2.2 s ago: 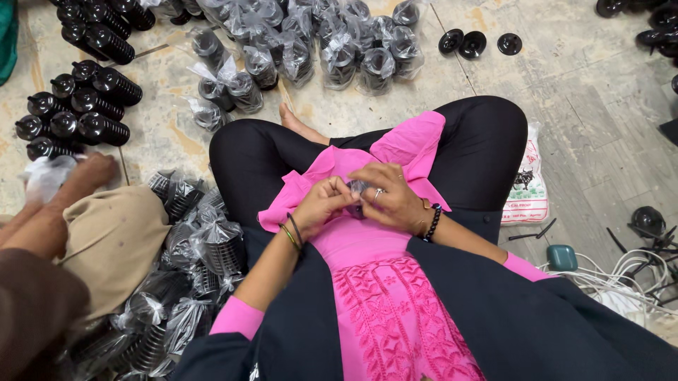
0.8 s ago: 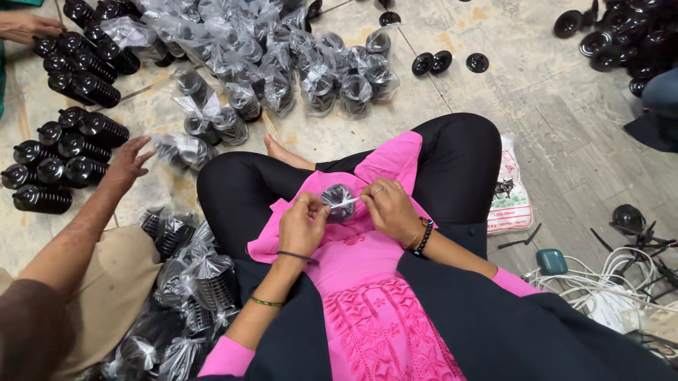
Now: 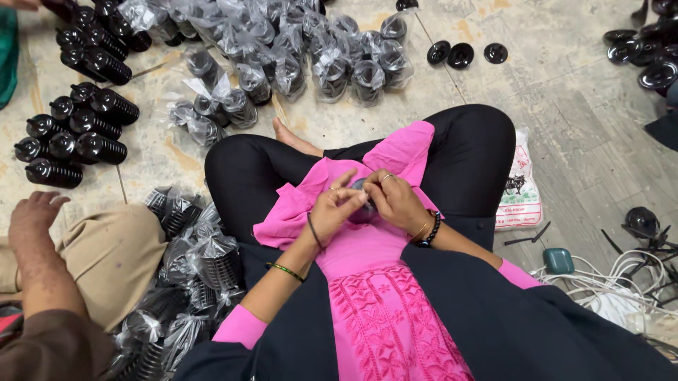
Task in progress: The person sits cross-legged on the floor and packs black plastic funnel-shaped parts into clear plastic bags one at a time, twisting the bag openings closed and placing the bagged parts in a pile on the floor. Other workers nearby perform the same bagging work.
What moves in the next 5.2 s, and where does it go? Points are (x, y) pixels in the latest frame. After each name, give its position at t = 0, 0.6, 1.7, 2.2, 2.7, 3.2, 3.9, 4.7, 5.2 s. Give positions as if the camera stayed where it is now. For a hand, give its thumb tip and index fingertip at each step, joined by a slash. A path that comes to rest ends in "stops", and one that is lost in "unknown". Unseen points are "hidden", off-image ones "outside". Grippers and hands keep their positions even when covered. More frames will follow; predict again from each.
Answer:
black ribbed part in clear bag: (362, 200) (355, 199) (350, 194) hidden hidden hidden hidden hidden hidden
glossy black plastic disc: outside outside outside outside outside outside (321, 24) hidden hidden
left hand: (360, 198)/(364, 198) (351, 200)/(350, 196) (348, 192)/(352, 189) (176, 280)/(180, 273) (247, 209)/(216, 188) (283, 154)/(284, 159) (286, 161)/(290, 160) (280, 161)/(285, 162) (281, 163)/(281, 167)
right hand: (367, 186)/(369, 185) (359, 202)/(362, 195) (357, 190)/(361, 187) (316, 220)/(313, 207) (430, 78)/(424, 67) (359, 22)/(353, 9) (317, 68)/(324, 54) (454, 13)/(460, 0) outside

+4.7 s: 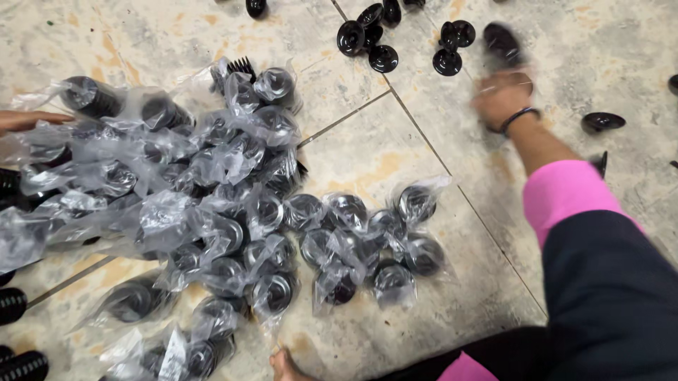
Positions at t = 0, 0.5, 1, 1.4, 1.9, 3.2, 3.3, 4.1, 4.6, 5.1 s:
black ribbed part in clear bag: (416, 203) (416, 203) (416, 203) (416, 203) (480, 288) outside outside outside outside outside
bunch of black plastic discs: (369, 34) (381, 54) (578, 96) (578, 96) (578, 96) hidden hidden hidden hidden hidden
left hand: (272, 344)/(277, 333) (273, 340)/(272, 334) (282, 334)/(275, 329) outside outside outside outside outside outside outside
right hand: (460, 99)/(465, 81) (315, 62)/(313, 46) (500, 122)/(497, 102) (425, 173)/(425, 145) (445, 261)/(446, 225) outside outside outside outside outside

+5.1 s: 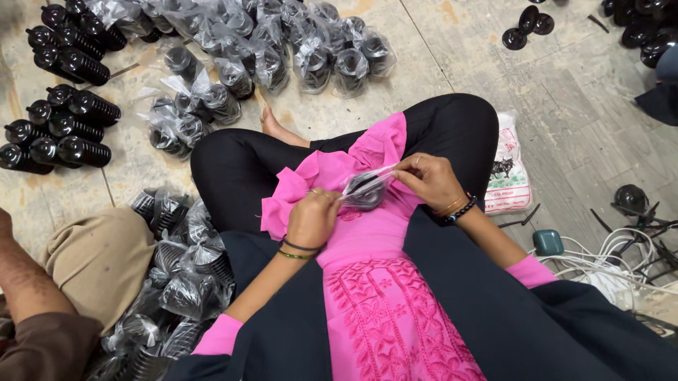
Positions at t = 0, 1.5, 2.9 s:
black ribbed part in clear bag: (364, 189) (350, 199) (341, 196)
right hand: (397, 173)/(399, 170) (353, 189)/(353, 182) (348, 195)/(346, 191)

